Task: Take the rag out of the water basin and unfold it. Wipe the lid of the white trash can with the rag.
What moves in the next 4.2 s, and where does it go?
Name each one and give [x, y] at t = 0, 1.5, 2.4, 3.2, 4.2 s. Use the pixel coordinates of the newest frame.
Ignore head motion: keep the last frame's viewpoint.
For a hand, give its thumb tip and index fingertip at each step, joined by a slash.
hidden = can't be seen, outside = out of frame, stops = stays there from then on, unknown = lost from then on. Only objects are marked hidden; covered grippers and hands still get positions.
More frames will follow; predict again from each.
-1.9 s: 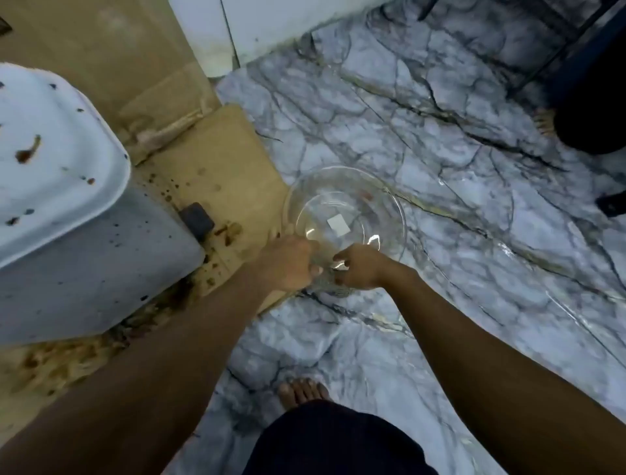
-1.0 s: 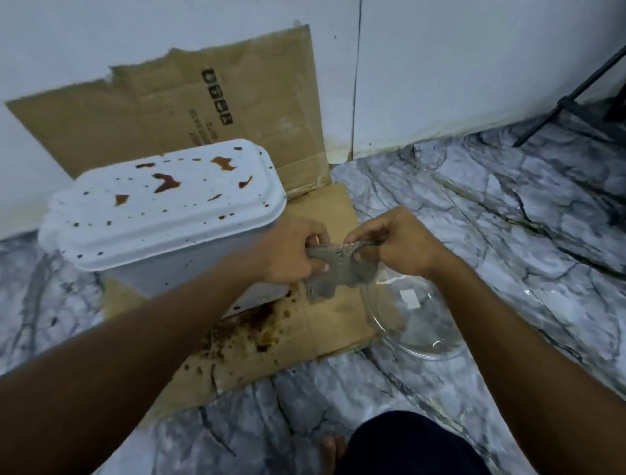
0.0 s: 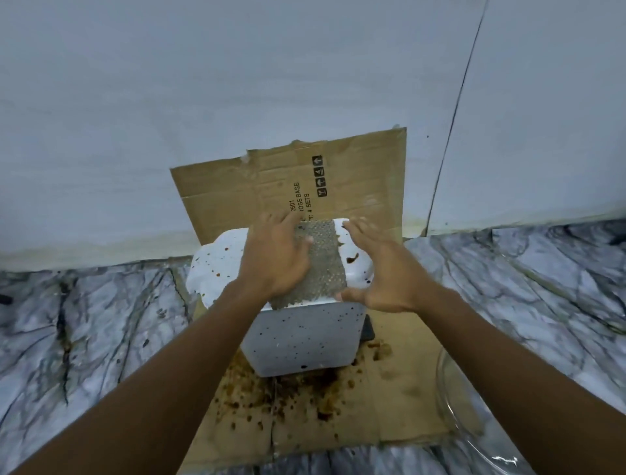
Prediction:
gray textured rag: [311, 263] [272, 256] [302, 262] [252, 267] [286, 272]
left hand: [310, 233]/[300, 210] [296, 246]/[278, 220] [328, 256]/[315, 226] [274, 256]/[259, 229] [320, 270]/[312, 235]
right hand: [333, 293]/[347, 219] [335, 299]/[353, 235] stops

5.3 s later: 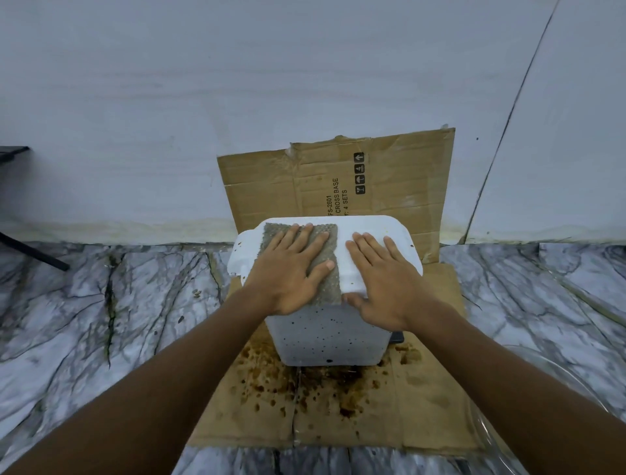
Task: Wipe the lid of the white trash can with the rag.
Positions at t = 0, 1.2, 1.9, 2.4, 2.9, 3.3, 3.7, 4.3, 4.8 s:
gray textured rag: [300, 261] [283, 264] [271, 251] [274, 258] [277, 257] [279, 254] [284, 254] [295, 258] [298, 256]
left hand: [329, 258]/[324, 226] [308, 264]/[309, 232] [292, 237]/[272, 216] [296, 247]/[275, 226] [301, 244]/[273, 222] [298, 241]/[274, 220] [304, 240]/[275, 220] [324, 251]/[313, 230] [329, 252]/[321, 224]
right hand: [343, 288]/[351, 235] [326, 291]/[336, 234] stops

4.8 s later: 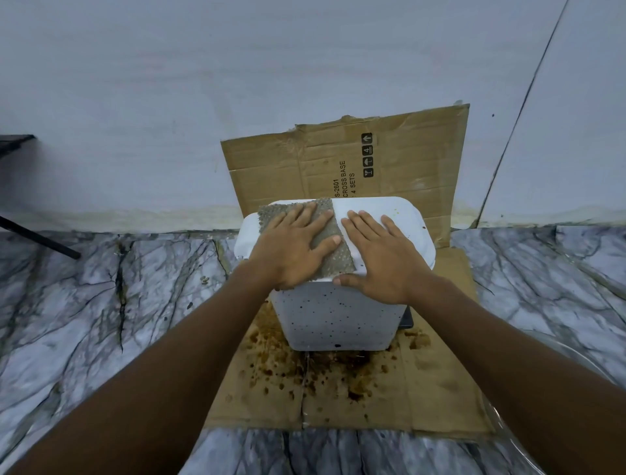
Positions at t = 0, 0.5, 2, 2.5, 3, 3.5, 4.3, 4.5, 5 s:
gray textured rag: [304, 239] [313, 238] [379, 246] [368, 249] [365, 248] [289, 240] [321, 230] [291, 233] [290, 232]
left hand: [336, 234]/[327, 205] [326, 230]/[321, 203] [308, 234]/[304, 211] [308, 235]/[304, 213] [398, 249]/[390, 207] [313, 243]/[306, 211] [347, 238]/[337, 202] [315, 237]/[301, 206] [300, 221]/[259, 209]
right hand: [331, 273]/[345, 212] [333, 277]/[339, 212] [344, 254]/[341, 220] [327, 258]/[333, 217] [379, 299]/[390, 207] [361, 262]/[363, 205] [358, 248]/[361, 195] stops

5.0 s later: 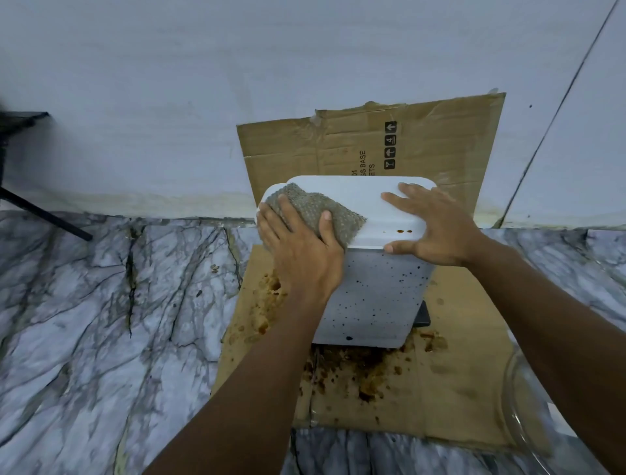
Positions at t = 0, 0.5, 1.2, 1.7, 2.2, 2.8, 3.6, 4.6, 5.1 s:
gray textured rag: [309, 223] [321, 233] [313, 230] [317, 236] [317, 220] [307, 226] [331, 215] [332, 228] [305, 214]
left hand: [321, 212]/[278, 197] [349, 226]/[301, 202] [334, 221]/[286, 201] [343, 232]/[293, 209] [332, 203]/[302, 187] [325, 223]/[286, 203] [355, 217]/[338, 193] [372, 230]/[316, 214] [330, 208]/[299, 189]

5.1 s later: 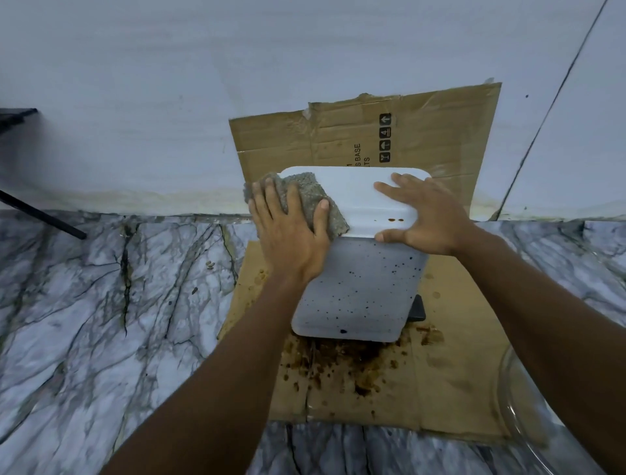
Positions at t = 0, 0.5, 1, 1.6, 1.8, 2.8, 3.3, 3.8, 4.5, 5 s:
gray textured rag: [296, 208] [315, 206] [323, 209] [341, 209] [336, 212] [287, 212] [296, 212] [321, 212] [323, 231] [314, 231]
left hand: [321, 201]/[290, 183] [346, 203]/[331, 176] [355, 217]/[347, 180] [376, 208]/[355, 185] [367, 209]/[343, 189] [291, 213]/[301, 181] [298, 212]/[308, 182] [337, 214]/[342, 183] [345, 238]/[345, 197] [334, 239]/[335, 198]
right hand: [373, 234]/[377, 180] [374, 235]/[378, 179] [374, 237]/[379, 179] [378, 237]/[381, 182] [379, 239]/[379, 183] [375, 241]/[379, 185] [378, 240]/[378, 186] [377, 240]/[377, 186] [379, 263]/[381, 201] [377, 264]/[380, 200]

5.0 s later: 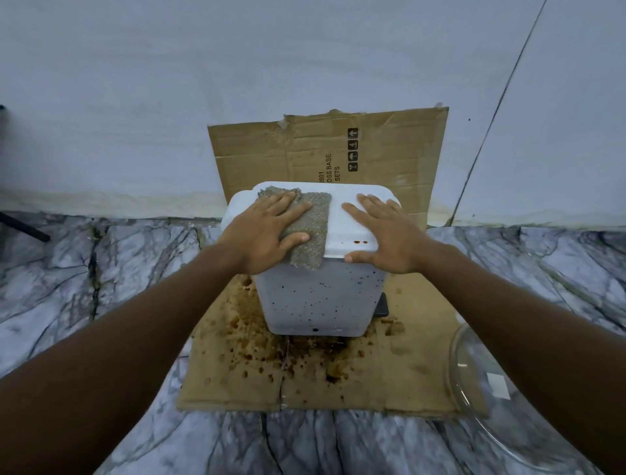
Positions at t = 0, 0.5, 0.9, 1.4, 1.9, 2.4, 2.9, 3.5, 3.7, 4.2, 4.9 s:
gray textured rag: [290, 226] [315, 227] [309, 229] [361, 227] [378, 229] [356, 229] [355, 230] [370, 230] [345, 235] [361, 237] [367, 237]
left hand: [307, 232]/[307, 199] [338, 228]/[333, 198] [298, 204]/[294, 189] [301, 212]/[296, 193] [306, 219]/[296, 197] stops
right hand: [344, 255]/[346, 201] [340, 256]/[357, 177] [292, 232]/[303, 191] [348, 232]/[345, 199] [367, 237]/[359, 201] [346, 237]/[339, 204] [338, 234]/[337, 199] [354, 230]/[355, 198] [323, 233]/[335, 206] [345, 231]/[373, 211] [350, 228]/[380, 207]

